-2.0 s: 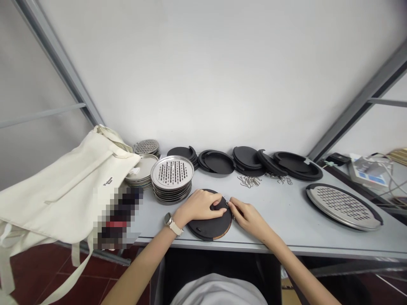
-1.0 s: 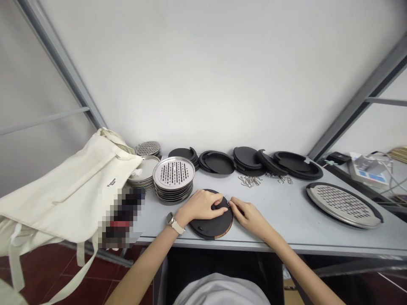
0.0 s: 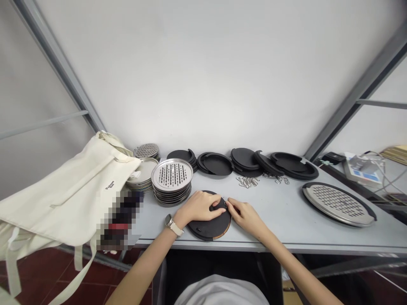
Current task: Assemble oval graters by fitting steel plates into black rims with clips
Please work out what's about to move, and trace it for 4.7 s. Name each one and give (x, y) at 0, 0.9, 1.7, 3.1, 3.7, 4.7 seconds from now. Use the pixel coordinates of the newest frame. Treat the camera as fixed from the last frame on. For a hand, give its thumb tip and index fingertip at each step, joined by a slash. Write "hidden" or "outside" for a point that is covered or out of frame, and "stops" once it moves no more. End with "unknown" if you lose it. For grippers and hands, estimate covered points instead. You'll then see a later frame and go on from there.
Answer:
left hand: (223, 211)/(215, 207) (224, 210)/(215, 207) (226, 207)/(218, 205) (225, 211)/(218, 207) (226, 211)/(225, 203) (227, 210)/(229, 206)

